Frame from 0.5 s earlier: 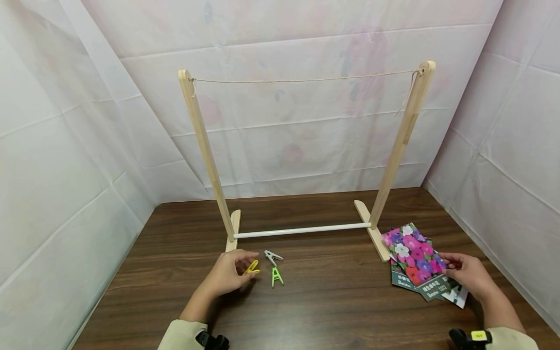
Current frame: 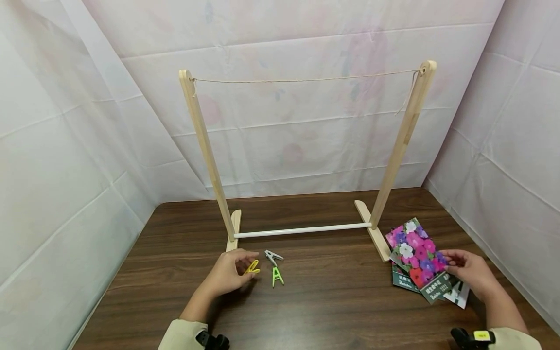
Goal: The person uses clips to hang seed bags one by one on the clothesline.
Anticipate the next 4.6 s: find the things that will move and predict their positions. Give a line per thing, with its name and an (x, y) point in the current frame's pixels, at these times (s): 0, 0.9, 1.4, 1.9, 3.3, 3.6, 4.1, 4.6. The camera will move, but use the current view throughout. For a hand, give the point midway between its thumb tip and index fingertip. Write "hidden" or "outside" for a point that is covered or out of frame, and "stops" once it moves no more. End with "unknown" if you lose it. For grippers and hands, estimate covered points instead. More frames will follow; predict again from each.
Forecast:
yellow clothespin: (253, 266) (252, 266) (258, 271) (256, 274) (256, 269) (256, 265) (258, 252) (256, 246)
dark green petunia seed packet: (419, 259) (415, 254) (413, 251) (402, 248) (364, 240) (353, 238) (337, 236) (330, 236)
left hand: (249, 266) (247, 266) (252, 273) (249, 274) (249, 266) (249, 262) (249, 250) (248, 243)

